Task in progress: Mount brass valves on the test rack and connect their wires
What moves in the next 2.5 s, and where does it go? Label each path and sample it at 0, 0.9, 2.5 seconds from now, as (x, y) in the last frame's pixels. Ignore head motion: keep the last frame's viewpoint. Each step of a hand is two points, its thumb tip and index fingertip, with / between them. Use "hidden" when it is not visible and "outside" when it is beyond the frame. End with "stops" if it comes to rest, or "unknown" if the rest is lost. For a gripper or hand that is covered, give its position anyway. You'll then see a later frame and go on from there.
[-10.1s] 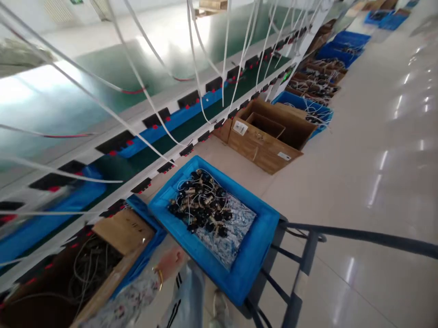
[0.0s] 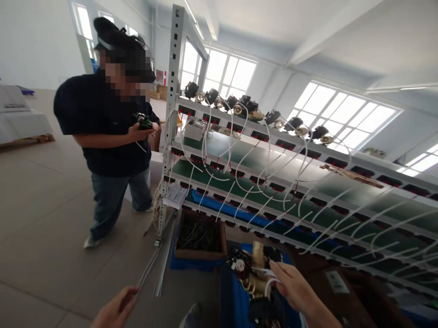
bunch of brass valves with black actuators and white wires: (252, 272) (217, 189) (207, 169)
left hand: (134, 300)/(137, 295) (213, 173)/(210, 165) (180, 188)/(179, 187)
right hand: (266, 259)/(273, 281) (223, 181)/(225, 189) (208, 162)/(208, 167)

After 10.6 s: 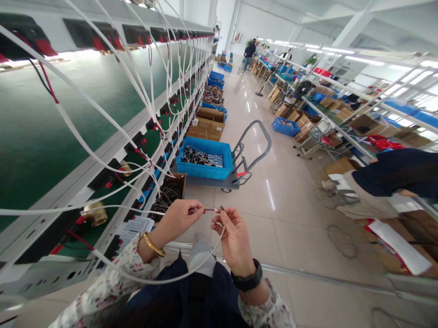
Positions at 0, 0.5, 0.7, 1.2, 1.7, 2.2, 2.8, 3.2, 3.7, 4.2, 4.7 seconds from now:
white cable with red and black leads: (161, 282) (155, 288) (151, 281) (148, 268) (145, 267) (145, 265) (143, 269) (141, 272) (140, 273) stops
left hand: (203, 210)/(203, 216) (203, 212)/(206, 211) (196, 208)/(198, 209) (189, 204)/(193, 203) (188, 203)/(192, 204) (188, 203)/(191, 204) (188, 206)/(190, 208) (186, 207)/(189, 209) stops
right hand: (222, 213)/(224, 212) (205, 210)/(206, 211) (208, 205)/(210, 205) (196, 203)/(196, 205) (194, 203)/(191, 205) (194, 203)/(191, 204) (194, 206)/(193, 206) (191, 208)/(191, 209) (191, 209)/(191, 212) stops

